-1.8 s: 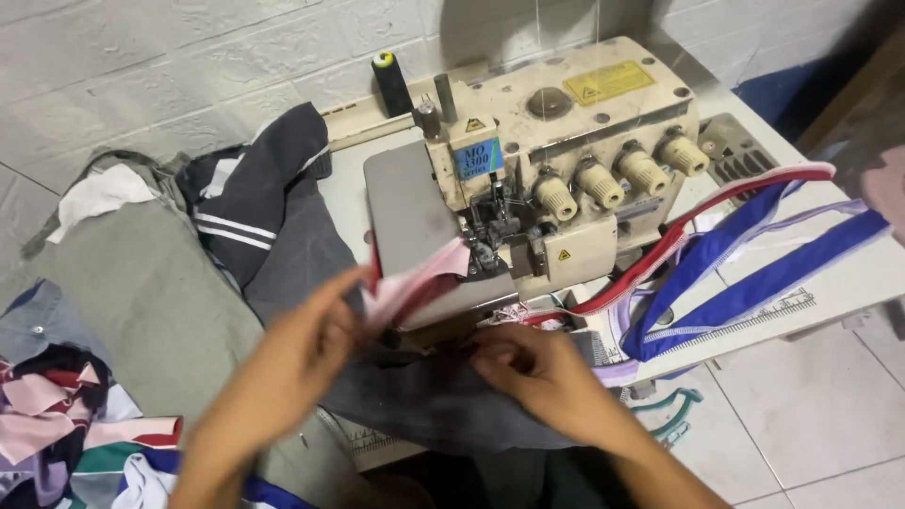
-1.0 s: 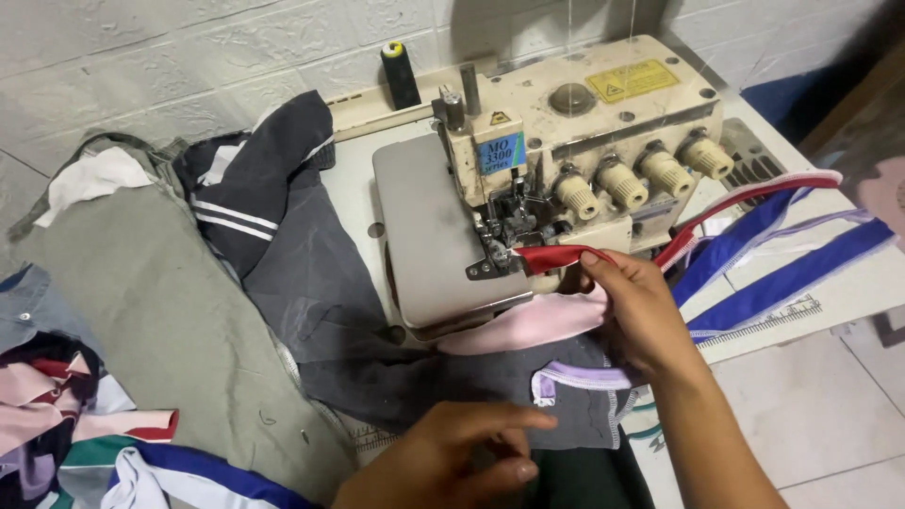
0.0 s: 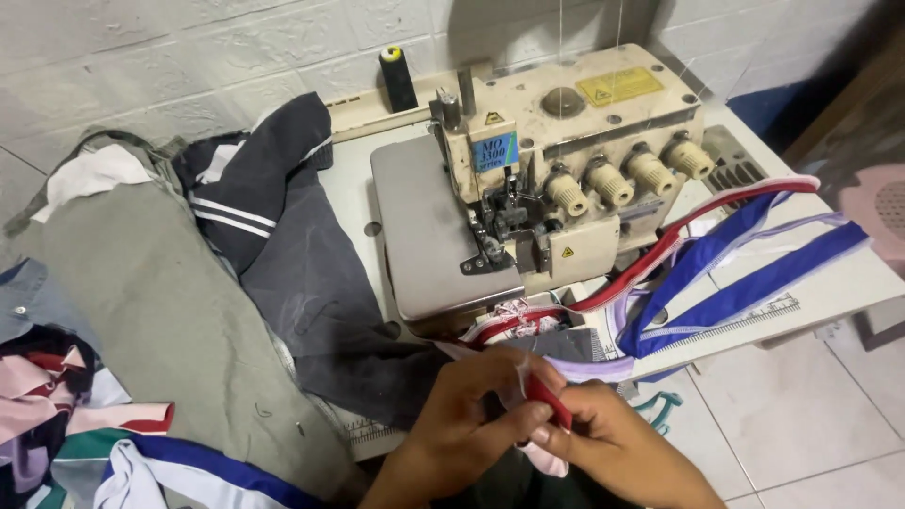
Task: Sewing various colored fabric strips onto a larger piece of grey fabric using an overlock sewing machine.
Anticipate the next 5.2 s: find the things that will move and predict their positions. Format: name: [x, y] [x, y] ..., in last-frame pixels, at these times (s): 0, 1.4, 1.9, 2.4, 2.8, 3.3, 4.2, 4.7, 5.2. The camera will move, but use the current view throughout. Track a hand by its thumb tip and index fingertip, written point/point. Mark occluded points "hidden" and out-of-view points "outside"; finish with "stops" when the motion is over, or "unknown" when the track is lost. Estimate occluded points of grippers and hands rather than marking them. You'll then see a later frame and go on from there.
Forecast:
pink and red fabric strip: [544, 421] [470, 303] [463, 296] [453, 294] [452, 291] [429, 281] [444, 262] [423, 271] [450, 282]
left hand: [548, 404]/[551, 400] [461, 284]/[470, 284] [464, 278]/[477, 271] [461, 271]/[470, 256] [466, 265]/[472, 261] [455, 248]/[463, 236] [460, 275]/[473, 266] [437, 218]/[437, 202] [431, 277]/[452, 256]
right hand: [529, 428]/[541, 447] [507, 294]/[512, 328] [538, 294]/[534, 274] [548, 299]/[539, 286] [551, 304]/[543, 294] [552, 307]/[543, 298] [547, 312]/[537, 304] [544, 314]/[535, 308] [463, 354]/[463, 330]

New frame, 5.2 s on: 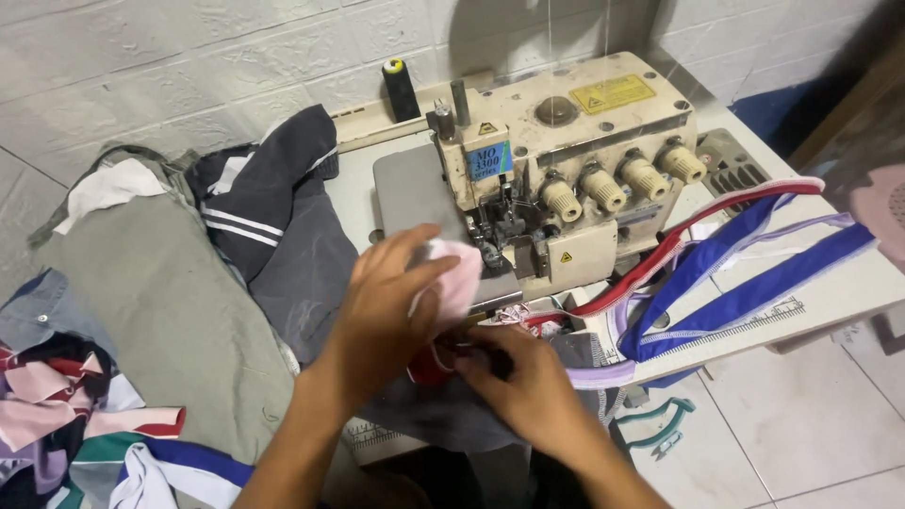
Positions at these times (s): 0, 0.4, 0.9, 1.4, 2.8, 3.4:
pink and red fabric strip: [450, 290] [490, 315] [512, 339] [522, 378] [511, 370] [498, 335]
left hand: [431, 285]/[451, 264] [480, 325]/[482, 282] [481, 302]/[482, 283] [476, 280]/[488, 269] [456, 240]/[462, 229] [436, 202]/[448, 202]
right hand: [463, 361]/[463, 337] [490, 355]/[495, 373] [529, 374]/[532, 329] [560, 495]/[567, 399] [549, 463]/[548, 477] [534, 439]/[523, 436]

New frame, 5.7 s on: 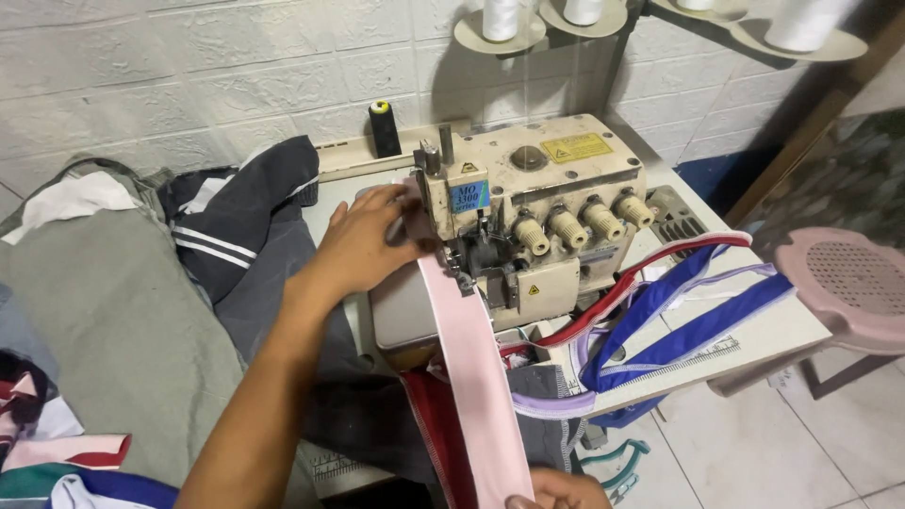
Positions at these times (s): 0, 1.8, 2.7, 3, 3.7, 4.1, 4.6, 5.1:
pink and red fabric strip: [472, 365] [472, 361] [465, 330] [463, 333] [476, 356] [469, 350] [461, 328] [458, 316]
left hand: [430, 245]/[418, 198] [438, 264]/[432, 228] [400, 202]/[416, 170] [405, 184]/[398, 153] [449, 301]/[434, 252] [435, 274]/[417, 225] [417, 234]/[410, 187] [399, 202]/[405, 175]
right hand: [505, 504]/[497, 479] outside/[504, 498] [492, 404]/[479, 401] [484, 375]/[474, 369] [514, 502]/[505, 478] [507, 494]/[494, 480] [492, 451]/[476, 441] [480, 399]/[466, 392]

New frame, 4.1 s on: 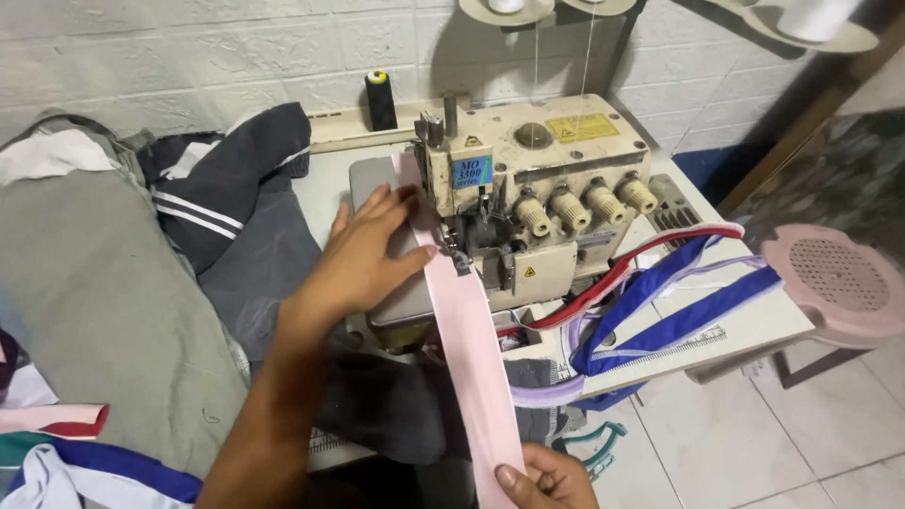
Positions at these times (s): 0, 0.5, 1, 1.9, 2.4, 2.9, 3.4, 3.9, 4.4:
pink and red fabric strip: [465, 328] [458, 306] [455, 293] [448, 279] [448, 290] [451, 282] [435, 256] [414, 209] [398, 227]
left hand: [435, 249]/[417, 199] [416, 208]/[410, 159] [398, 174]/[405, 147] [397, 176]/[403, 170] [454, 304]/[447, 285] [451, 286]/[446, 265] [446, 261]/[438, 241] [423, 232]/[414, 210] [410, 272]/[419, 247]
right hand: [497, 471]/[483, 457] [484, 428]/[467, 419] [474, 377]/[460, 370] [473, 339]/[468, 360] [499, 337]/[481, 337] [495, 346]/[481, 342] stops

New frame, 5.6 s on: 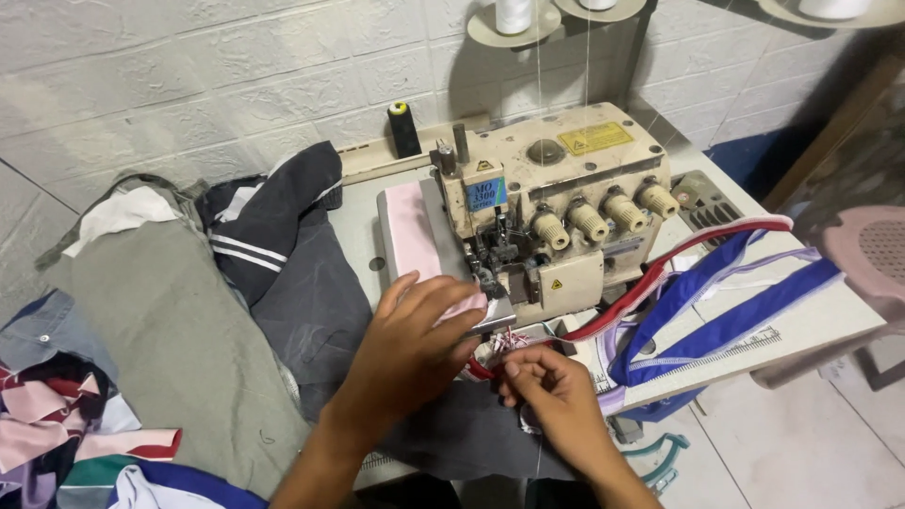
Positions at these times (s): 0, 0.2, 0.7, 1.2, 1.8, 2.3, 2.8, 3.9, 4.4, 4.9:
pink and red fabric strip: [419, 252] [419, 252] [428, 254] [411, 255] [411, 250] [410, 245] [400, 239] [424, 293] [520, 349] [570, 394]
left hand: [475, 340]/[482, 314] [479, 330]/[477, 331] [482, 327]/[487, 318] [472, 320]/[473, 304] [465, 319]/[469, 294] [472, 310]/[467, 285] [463, 287]/[456, 264] [423, 360]/[422, 329] [552, 418]/[568, 407] [573, 496]/[599, 483]
right hand: [508, 367]/[499, 366] [508, 370]/[502, 361] [513, 347]/[505, 329] [500, 350]/[499, 336] [521, 355]/[519, 343] [563, 355]/[559, 348] [561, 355]/[556, 353] [553, 353]/[548, 353] [533, 345]/[510, 333] [573, 309]/[566, 299]

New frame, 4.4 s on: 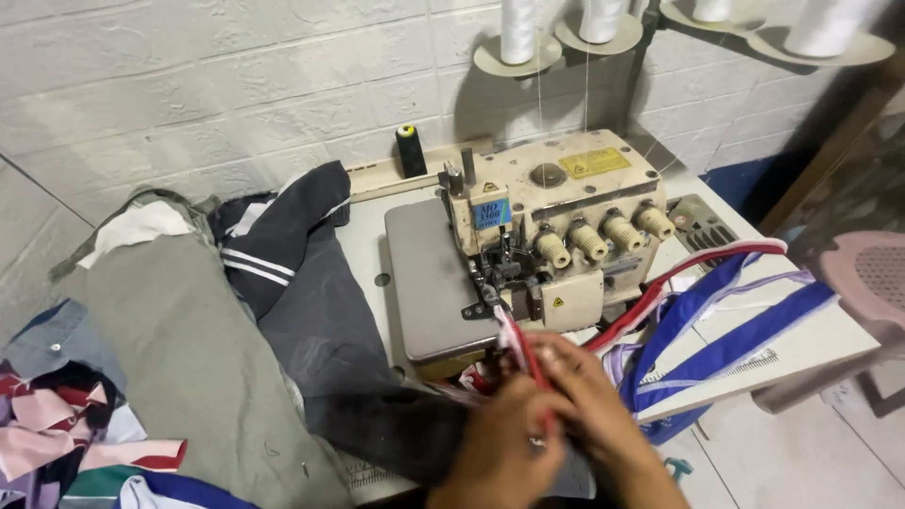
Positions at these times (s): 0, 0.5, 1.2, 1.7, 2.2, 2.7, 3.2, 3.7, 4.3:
pink and red fabric strip: [526, 361] [574, 407] [599, 428] [434, 382] [483, 400] [544, 403] [561, 433] [559, 442] [548, 427]
left hand: [557, 430]/[573, 419] outside/[603, 498] [379, 418]/[395, 387] [422, 303]/[401, 257] [479, 336]/[468, 304] [520, 414]/[549, 430] [497, 418]/[503, 377] [459, 396]/[466, 360] [527, 403]/[519, 393]
right hand: [539, 357]/[515, 346] [578, 323]/[571, 314] [845, 443]/[832, 427] unknown

